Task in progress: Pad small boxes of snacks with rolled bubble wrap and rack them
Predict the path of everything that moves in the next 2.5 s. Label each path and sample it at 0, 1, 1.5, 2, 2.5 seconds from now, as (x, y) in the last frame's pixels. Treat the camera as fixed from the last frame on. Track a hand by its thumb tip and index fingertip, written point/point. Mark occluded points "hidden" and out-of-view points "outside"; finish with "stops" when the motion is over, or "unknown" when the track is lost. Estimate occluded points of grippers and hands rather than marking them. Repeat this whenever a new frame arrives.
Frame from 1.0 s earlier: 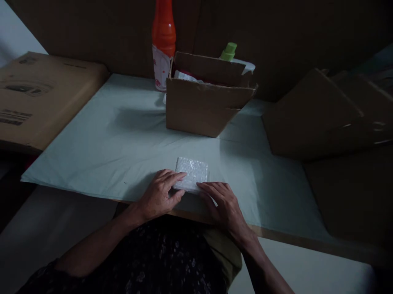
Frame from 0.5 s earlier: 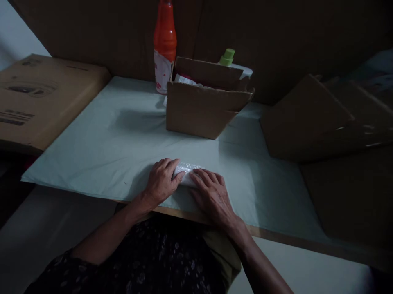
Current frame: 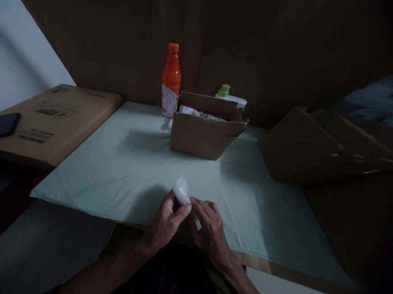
bubble wrap piece: (186, 202) (217, 190) (212, 112) (198, 125) (199, 122)
left hand: (189, 204)/(191, 196) (178, 126)/(184, 120) (174, 134)/(183, 131) (176, 134)/(183, 131) (178, 137)/(172, 117)
right hand: (193, 210)/(186, 198) (235, 184)/(233, 186) (222, 110)/(223, 109) (206, 124)/(206, 126) (246, 133)/(248, 129)

